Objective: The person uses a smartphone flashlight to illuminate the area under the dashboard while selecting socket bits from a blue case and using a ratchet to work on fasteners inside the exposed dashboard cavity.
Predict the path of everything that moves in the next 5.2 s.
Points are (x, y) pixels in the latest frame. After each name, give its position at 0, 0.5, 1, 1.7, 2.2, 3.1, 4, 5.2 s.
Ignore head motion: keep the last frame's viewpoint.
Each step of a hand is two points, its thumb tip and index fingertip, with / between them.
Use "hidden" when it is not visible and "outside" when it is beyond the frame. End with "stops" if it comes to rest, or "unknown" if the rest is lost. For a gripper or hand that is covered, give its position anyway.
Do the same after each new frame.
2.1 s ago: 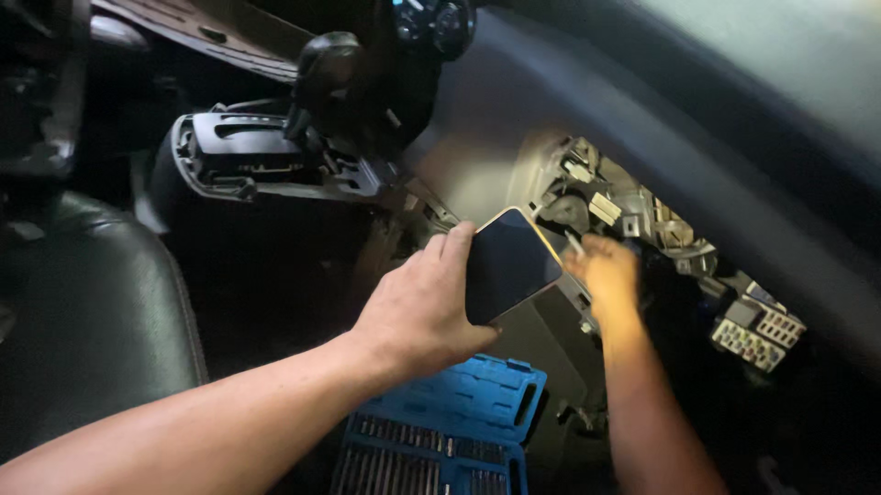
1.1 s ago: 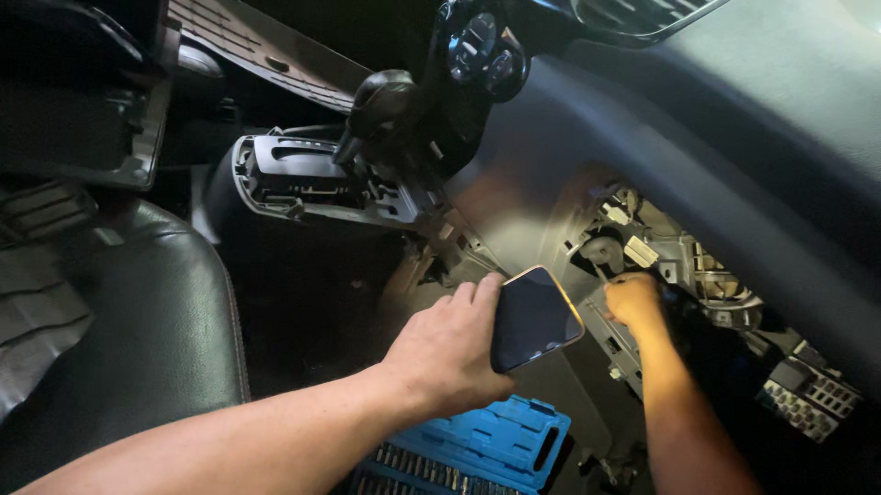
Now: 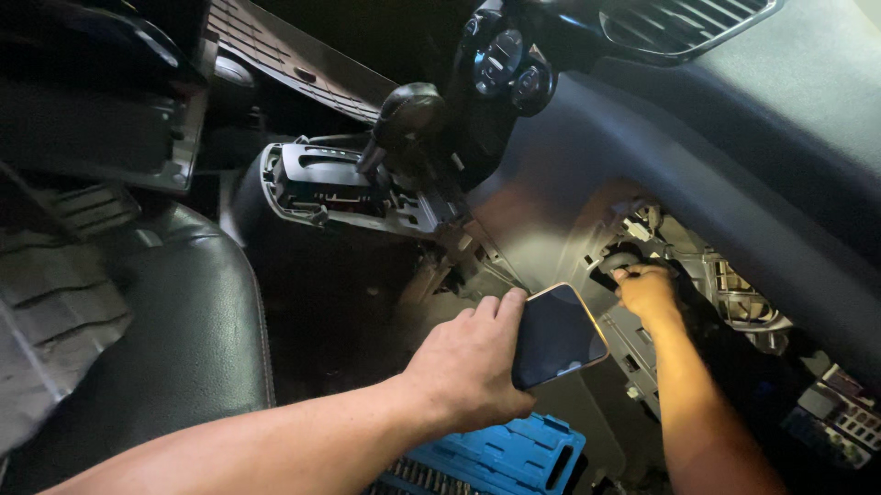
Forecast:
smartphone in orange case: (551, 338) (552, 336) (556, 348) (555, 348) (551, 344) (542, 348) (557, 343) (563, 356)
metal ratchet wrench: hidden hidden hidden hidden hidden outside (606, 399) (624, 296)
left hand: (523, 405)/(514, 297) (524, 401)/(514, 292) (527, 411)/(525, 296) (524, 413)/(524, 298) (519, 409)/(517, 293) (506, 401)/(513, 305) (533, 399)/(539, 292) (531, 411)/(542, 299)
right hand: (614, 270)/(618, 273) (616, 269)/(621, 278) (608, 274)/(606, 285) (601, 274)/(607, 273) (608, 278)/(613, 275) outside (629, 373)/(641, 355) (650, 287)/(648, 278)

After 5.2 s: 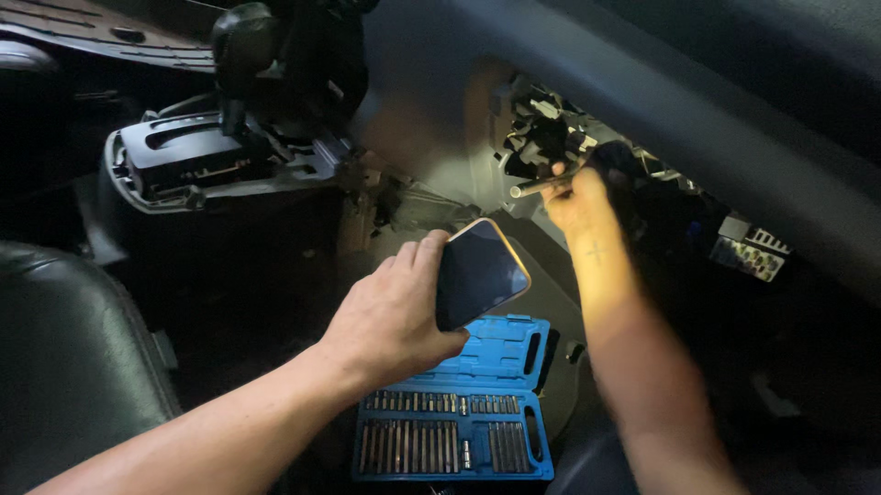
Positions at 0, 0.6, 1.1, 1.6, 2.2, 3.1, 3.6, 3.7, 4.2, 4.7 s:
smartphone in orange case: (475, 275) (481, 269) (479, 273) (487, 273) (467, 251) (442, 220) (440, 221) (442, 223) stops
metal ratchet wrench: (553, 182) (523, 203) (531, 206) (526, 206) (548, 202) (554, 197) (550, 201) (553, 202) (556, 202) (559, 196)
left hand: (459, 339)/(440, 226) (465, 336)/(439, 233) (464, 341)/(439, 240) (467, 343)/(447, 241) (463, 315)/(427, 210) (440, 279)/(412, 163) (440, 281)/(410, 165) (442, 282)/(413, 168) (444, 288)/(417, 172) (449, 283)/(418, 173)
right hand: (575, 164)/(570, 156) (562, 163)/(549, 177) (553, 155)/(548, 160) (561, 161)/(550, 165) (564, 150)/(561, 159) (564, 149)/(561, 160) (564, 150)/(563, 165) (563, 150)/(562, 164) (562, 153)/(559, 161) (566, 146)/(552, 163)

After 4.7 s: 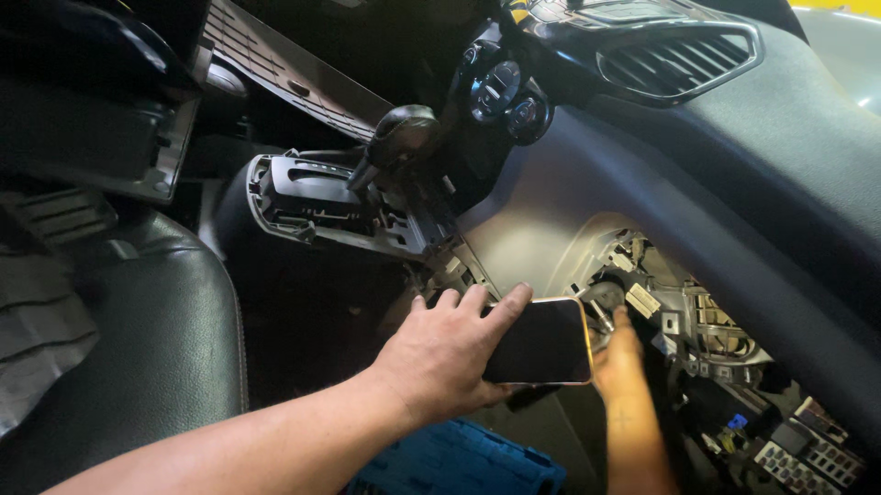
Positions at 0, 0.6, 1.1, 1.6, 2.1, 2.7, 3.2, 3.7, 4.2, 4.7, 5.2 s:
smartphone in orange case: (530, 342) (528, 342) (528, 343) (529, 351) (525, 344) (523, 355) stops
metal ratchet wrench: (599, 348) (596, 339) (591, 346) (594, 356) (568, 381) hidden hidden hidden hidden hidden (583, 358)
left hand: (513, 396)/(521, 286) (507, 402)/(520, 286) (503, 404)/(516, 285) (501, 408)/(515, 290) (496, 405)/(512, 289) (494, 413)/(516, 300) (490, 414)/(517, 299) (491, 414)/(516, 303) (488, 415)/(514, 301) (491, 415)/(516, 301) (495, 413)/(516, 299)
right hand: (620, 306)/(601, 315) (615, 305)/(607, 309) (613, 304)/(603, 311) (615, 311)/(605, 319) (608, 310)/(602, 320) (603, 305)/(599, 313) (601, 308)/(602, 319) (599, 312)/(598, 320) (603, 308)/(601, 321) (603, 311)/(602, 320) (608, 315)/(601, 322)

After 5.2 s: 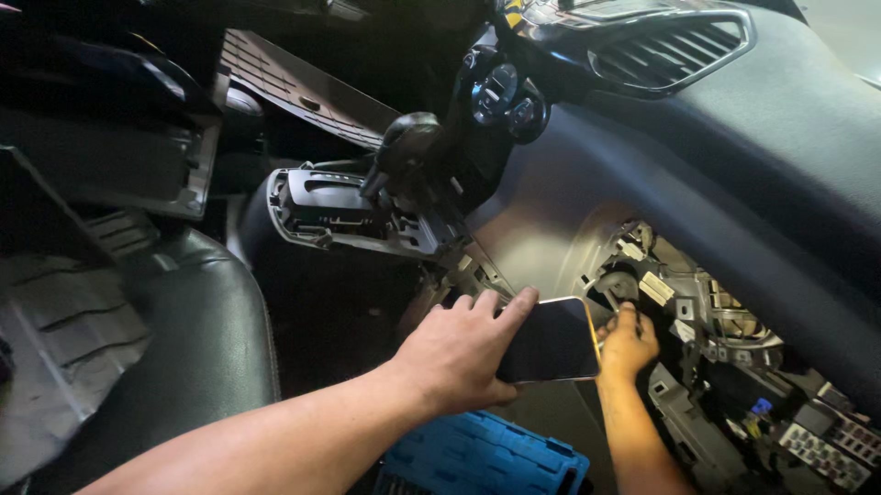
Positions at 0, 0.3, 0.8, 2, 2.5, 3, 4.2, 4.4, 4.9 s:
smartphone in orange case: (541, 341) (538, 339) (551, 335) (543, 325) (561, 330) (552, 326) (547, 325) (537, 320) (515, 423)
metal ratchet wrench: (602, 346) (605, 351) (617, 341) (601, 351) (550, 376) (553, 374) (602, 350) (586, 366) outside
long steel socket bit: (611, 300) (614, 305) (618, 304) (614, 299) (614, 300) (614, 300) (613, 311) (613, 313) outside
left hand: (513, 396)/(528, 287) (522, 388)/(534, 285) (529, 380)/(552, 272) (520, 380)/(546, 263) (537, 371)/(558, 266) (531, 371)/(550, 260) (519, 374)/(541, 262) (524, 371)/(534, 260) (460, 446)/(525, 366)
right hand: (625, 302)/(619, 310) (630, 310)/(626, 314) (631, 300)/(629, 306) (618, 302)/(620, 307) (624, 303)/(624, 303) (631, 302)/(624, 311) (616, 302)/(612, 315) (621, 323)/(618, 331) outside

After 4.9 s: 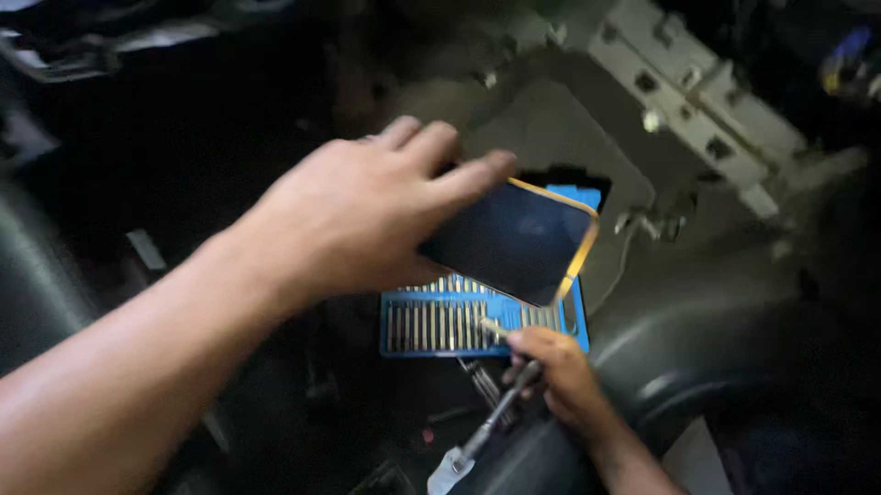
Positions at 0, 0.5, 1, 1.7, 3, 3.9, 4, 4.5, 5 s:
smartphone in orange case: (504, 239) (489, 238) (493, 233) (494, 235) (512, 236) (500, 225) (508, 190) (495, 145) (480, 114)
metal ratchet wrench: (498, 410) (491, 416) (492, 412) (490, 412) (484, 438) (484, 438) hidden hidden hidden
long steel socket bit: (491, 327) (484, 344) (483, 340) (483, 340) (472, 323) hidden hidden hidden hidden
long steel socket bit: hidden hidden hidden hidden hidden hidden hidden (469, 305) outside
left hand: (438, 283)/(505, 154) (423, 280)/(491, 158) (428, 276)/(489, 151) (423, 276)/(495, 153) (445, 282)/(510, 153) (437, 267)/(511, 123) (449, 246)/(499, 81) (446, 223)/(453, 17) (445, 206)/outside
right hand: (518, 338)/(513, 346) (497, 360)/(495, 357) (499, 356)/(497, 353) (497, 354)/(495, 351) (454, 339)/(469, 313) (433, 329)/(451, 302) (432, 339)/(449, 316) (462, 301)/(473, 296) (676, 9)/outside

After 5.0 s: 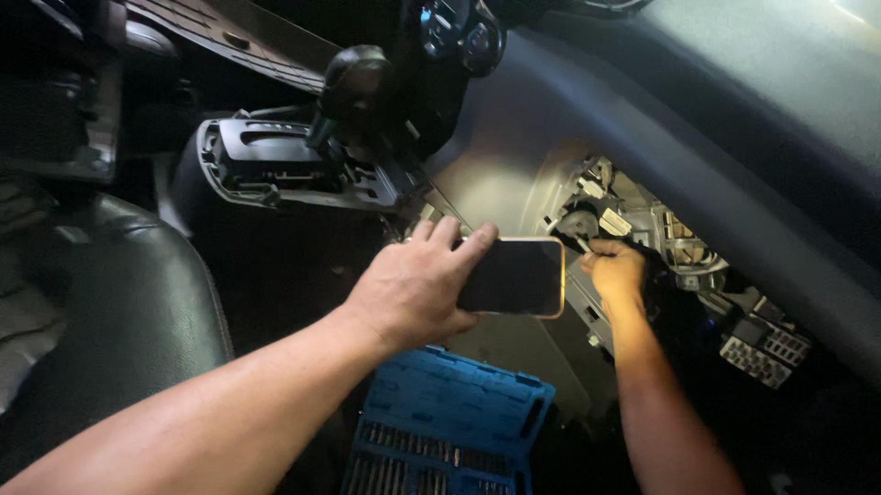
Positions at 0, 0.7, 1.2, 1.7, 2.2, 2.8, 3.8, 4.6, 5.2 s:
smartphone in orange case: (505, 276) (503, 275) (503, 277) (504, 277) (505, 278) (504, 281) (510, 282) (500, 286) (496, 339)
long steel socket bit: (584, 245) (592, 226) (592, 226) (595, 227) (577, 234) (583, 233) (588, 234) (578, 255) (435, 466)
left hand: (477, 322)/(489, 225) (482, 321)/(489, 226) (479, 323)/(487, 227) (481, 323)/(487, 229) (481, 326)/(488, 228) (476, 329)/(487, 231) (481, 327)/(492, 228) (476, 329)/(486, 237) (444, 370)/(482, 291)
right hand: (587, 255)/(590, 244) (577, 231)/(592, 222) (575, 231)/(592, 221) (580, 229)/(594, 222) (583, 228)/(583, 229) (571, 232)/(574, 232) (575, 236)/(575, 237) (568, 243)/(575, 246) (417, 479)/(431, 474)

